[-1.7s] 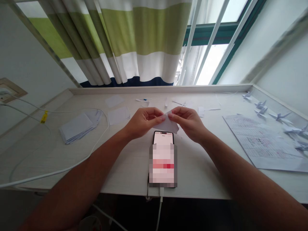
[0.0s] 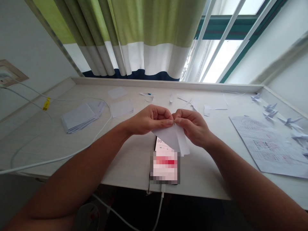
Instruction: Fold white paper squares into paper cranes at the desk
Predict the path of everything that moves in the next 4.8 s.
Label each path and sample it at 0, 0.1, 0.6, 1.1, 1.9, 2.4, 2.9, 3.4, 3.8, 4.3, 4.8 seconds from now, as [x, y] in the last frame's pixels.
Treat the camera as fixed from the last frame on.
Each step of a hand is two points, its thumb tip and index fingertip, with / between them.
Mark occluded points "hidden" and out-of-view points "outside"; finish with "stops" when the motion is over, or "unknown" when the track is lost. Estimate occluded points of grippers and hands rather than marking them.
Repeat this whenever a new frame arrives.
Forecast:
white paper square: [167, 135] [167, 132] [166, 123] [172, 112] [169, 119] [170, 118] [168, 115] [168, 112] [168, 113] [169, 112] [167, 110]
narrow white paper strip: [182, 140] [180, 135] [179, 126] [184, 119] [183, 124] [186, 125] [183, 120] [185, 118] [184, 121] [183, 121] [182, 117]
left hand: [178, 123]/[171, 125] [177, 121]/[171, 123] [170, 108]/[170, 108] [175, 110]/[177, 109] [179, 113]/[175, 116] [180, 113]/[177, 115] [176, 110]/[173, 113] [179, 112]/[177, 107] [179, 114]/[178, 111] [180, 113]/[179, 111] [177, 111]/[176, 109]
right hand: [171, 118]/[177, 126] [173, 114]/[177, 123] [173, 115]/[177, 123] [182, 108]/[184, 115] [177, 114]/[183, 121] [180, 112]/[182, 121] [180, 113]/[180, 121] [180, 110]/[181, 120] [178, 113]/[182, 123] [179, 112]/[179, 123] [179, 114]/[182, 124]

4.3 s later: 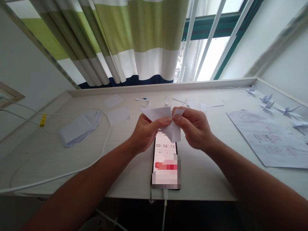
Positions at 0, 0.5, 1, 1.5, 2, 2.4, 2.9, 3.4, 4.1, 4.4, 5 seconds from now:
white paper square: [162, 117] [160, 115] [161, 114] [158, 113] [154, 110] [155, 108] [160, 111] [157, 109] [160, 106] [157, 102] [159, 106]
narrow white paper strip: [177, 124] [175, 120] [178, 119] [176, 117] [174, 113] [173, 111] [176, 120] [177, 113] [178, 111] [181, 107] [189, 102]
left hand: [173, 116]/[172, 114] [170, 115]/[170, 112] [164, 117]/[172, 113] [170, 115]/[171, 111] [166, 113]/[166, 111] [168, 119]/[168, 125] [172, 123]/[172, 125] [170, 119]/[168, 127] [169, 120]/[168, 125] [168, 114]/[167, 121] [167, 119]/[165, 122]
right hand: [172, 115]/[173, 126] [171, 117]/[176, 127] [173, 116]/[177, 126] [172, 113]/[171, 122] [170, 120]/[170, 125] [169, 121]/[166, 125] [170, 125]/[166, 133] [175, 118]/[169, 127] [170, 123]/[168, 127] [172, 118]/[168, 123] [190, 91]/[182, 108]

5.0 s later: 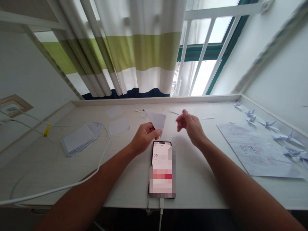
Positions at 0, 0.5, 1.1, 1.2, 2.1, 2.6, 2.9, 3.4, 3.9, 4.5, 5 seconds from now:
white paper square: [157, 120] [164, 124] [162, 122] [162, 123] [164, 130] [163, 129] [161, 129] [161, 128] [160, 128] [161, 128] [162, 133]
left hand: [163, 131]/[161, 134] [163, 125]/[158, 121] [159, 121]/[157, 118] [162, 123]/[158, 120] [160, 125]/[158, 128] [163, 125]/[156, 120] [161, 121]/[159, 121] [157, 118]/[157, 120] [157, 117]/[157, 121] [159, 118]/[158, 120] [165, 123]/[163, 127]
right hand: [183, 108]/[177, 121] [163, 123]/[167, 129] [166, 120]/[172, 126] [165, 122]/[169, 125] [172, 122]/[172, 125] [166, 128]/[165, 126] [165, 130]/[166, 129] [166, 129]/[164, 128] [165, 130]/[165, 127] [165, 129]/[164, 126] [163, 128]/[163, 129]

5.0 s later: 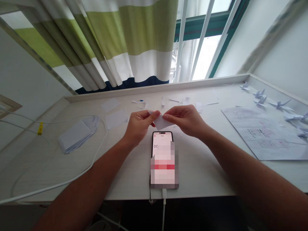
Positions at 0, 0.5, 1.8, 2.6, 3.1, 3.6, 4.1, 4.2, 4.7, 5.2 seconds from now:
white paper square: [161, 122] [160, 121] [158, 118] [158, 117] [168, 129] [168, 130] [170, 126] [170, 125] [171, 121] [172, 122]
left hand: [163, 110]/[161, 116] [156, 105]/[155, 116] [160, 110]/[158, 118] [158, 109]/[157, 117] [168, 126]/[165, 131] [168, 126]/[165, 132] [169, 125]/[168, 129] [168, 123]/[167, 128] [168, 122]/[166, 128] [170, 125]/[168, 129]
right hand: [161, 116]/[162, 118] [162, 115]/[165, 120] [167, 119]/[172, 128] [169, 119]/[176, 127] [163, 121]/[164, 121] [165, 120]/[163, 122] [167, 110]/[168, 117] [166, 111]/[168, 120] [166, 112]/[169, 119] [168, 109]/[171, 118]

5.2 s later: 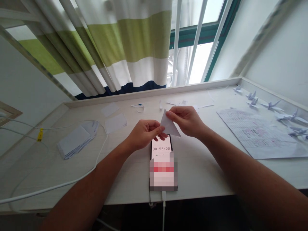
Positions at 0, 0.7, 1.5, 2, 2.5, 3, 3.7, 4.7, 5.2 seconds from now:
white paper square: [169, 125] [161, 117] [156, 111] [159, 116] [161, 113] [162, 114] [159, 115] [157, 119] [161, 113]
left hand: [167, 127]/[165, 132] [160, 117]/[159, 125] [156, 113]/[154, 120] [159, 121]/[154, 126] [153, 113]/[151, 117] [157, 116]/[152, 113] [155, 112]/[144, 113] [161, 120]/[155, 118] [157, 117]/[152, 115]
right hand: [164, 112]/[168, 121] [163, 114]/[170, 127] [162, 120]/[158, 113] [160, 125]/[159, 117] [164, 113]/[162, 117] [166, 110]/[166, 111] [165, 112]/[171, 107] [161, 117]/[166, 117] [166, 110]/[175, 108]

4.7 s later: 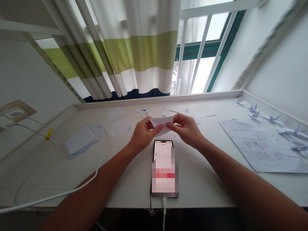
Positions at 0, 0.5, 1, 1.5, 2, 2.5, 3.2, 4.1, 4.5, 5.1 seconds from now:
white paper square: [162, 125] [165, 120] [163, 124] [163, 124] [163, 124] [163, 125] [164, 129] [165, 129] [165, 130] [160, 117]
left hand: [165, 126]/[159, 124] [161, 124]/[157, 122] [163, 126]/[162, 117] [160, 123]/[161, 117] [159, 122]/[159, 119] [160, 122]/[159, 122] [166, 123]/[162, 127] [165, 125]/[162, 126] [166, 126]/[163, 126] [157, 117]/[157, 115]
right hand: [165, 124]/[170, 124] [171, 118]/[179, 116] [167, 124]/[165, 118] [167, 123]/[165, 118] [167, 122]/[165, 119] [167, 121]/[166, 121] [165, 124]/[165, 125] [166, 123]/[165, 127] [166, 125]/[166, 129] [168, 116]/[166, 123]

